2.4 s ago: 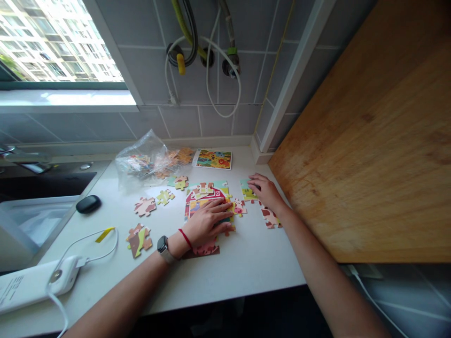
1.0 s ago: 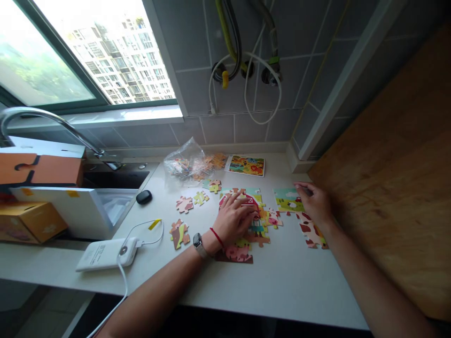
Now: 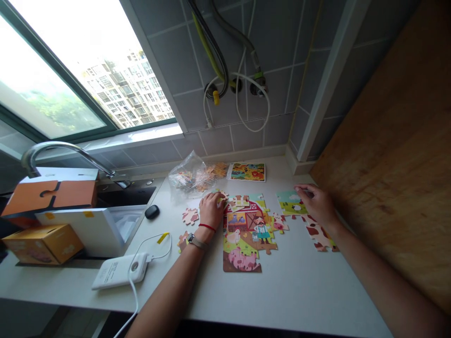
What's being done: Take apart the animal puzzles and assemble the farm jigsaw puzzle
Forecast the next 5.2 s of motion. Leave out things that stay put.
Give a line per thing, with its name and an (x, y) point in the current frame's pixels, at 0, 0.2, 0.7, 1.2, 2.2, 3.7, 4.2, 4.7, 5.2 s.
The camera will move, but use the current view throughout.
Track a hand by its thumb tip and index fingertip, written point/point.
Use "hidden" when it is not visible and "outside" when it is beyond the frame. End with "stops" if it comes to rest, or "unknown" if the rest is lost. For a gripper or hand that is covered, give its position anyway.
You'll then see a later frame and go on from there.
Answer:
yellow-green jigsaw piece: (222, 198) (222, 199) (221, 199) (222, 198) (222, 198) (222, 199) (224, 200) (242, 203) (264, 225)
left hand: (222, 200)/(225, 199) (222, 200)/(226, 199) (221, 200)/(226, 196) (220, 201)/(227, 194) (222, 200)/(228, 196) (227, 196)/(228, 195) (230, 198)/(229, 196) (243, 206)/(238, 200) (261, 229)/(257, 212)
right hand: (297, 188)/(293, 188) (296, 188)/(292, 188) (296, 189)/(292, 188) (296, 189)/(292, 188) (295, 189)/(292, 189) (295, 189)/(291, 190) (294, 190)/(290, 191) (279, 208)/(274, 210) (277, 227)/(276, 232)

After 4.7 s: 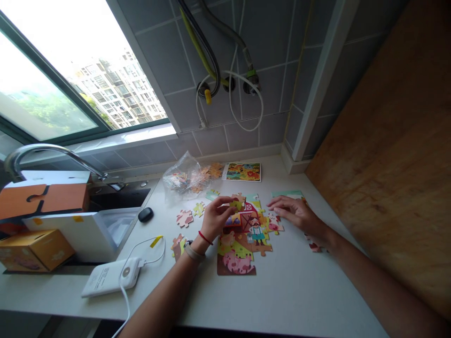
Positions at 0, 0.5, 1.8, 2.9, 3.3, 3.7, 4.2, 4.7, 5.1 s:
yellow-green jigsaw piece: (236, 205) (258, 228) (287, 222) (291, 223) (292, 223) (291, 219) (280, 238) (279, 238) (275, 236)
left hand: (237, 207)/(233, 202) (256, 231)/(252, 214) (253, 229)/(255, 230) (253, 230)/(256, 231) (254, 231)/(255, 234) (253, 230)/(257, 233) (260, 240)/(261, 239) (265, 254)/(267, 241) (265, 258)/(268, 245)
right hand: (273, 209)/(268, 211) (271, 229)/(270, 234) (282, 212)/(284, 210) (285, 225)/(282, 213) (287, 230)/(280, 217) (287, 212)/(290, 208) (283, 230)/(296, 238) (283, 239)/(291, 237) (282, 239)/(281, 232)

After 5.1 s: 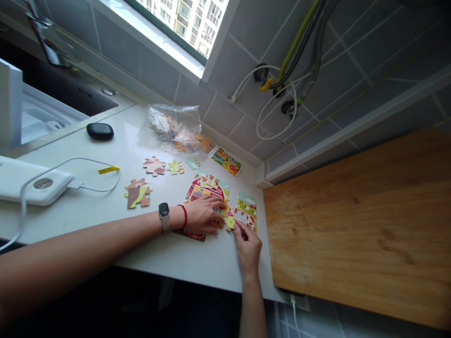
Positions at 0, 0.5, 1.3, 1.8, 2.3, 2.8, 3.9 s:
left hand: (217, 233)/(224, 225) (216, 231)/(222, 220) (218, 231)/(223, 225) (217, 231)/(223, 225) (216, 231)/(223, 220) (216, 231)/(225, 215) (216, 234)/(224, 227)
right hand: (236, 225)/(235, 220) (236, 227)/(233, 222) (230, 229)/(228, 224) (228, 230)/(227, 224) (226, 230)/(226, 223) (227, 232)/(225, 226) (246, 226)/(247, 216)

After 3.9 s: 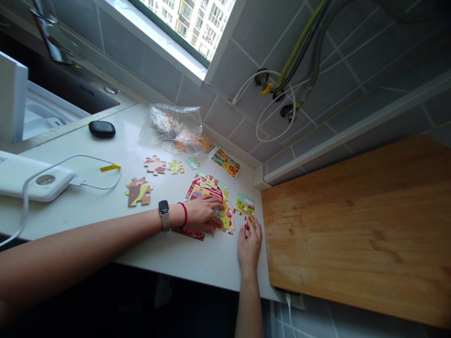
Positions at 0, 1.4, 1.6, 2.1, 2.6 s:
beige patterned jigsaw piece: (209, 184) (209, 184) (209, 184) (209, 184) (204, 171)
left hand: (215, 233)/(222, 226) (204, 185)/(210, 177) (203, 183)/(210, 177) (203, 185)/(211, 175) (200, 175)/(209, 171)
right hand: (244, 226)/(246, 217) (249, 225)/(248, 219) (250, 225)/(250, 220) (249, 225)/(250, 219) (228, 200)/(224, 195)

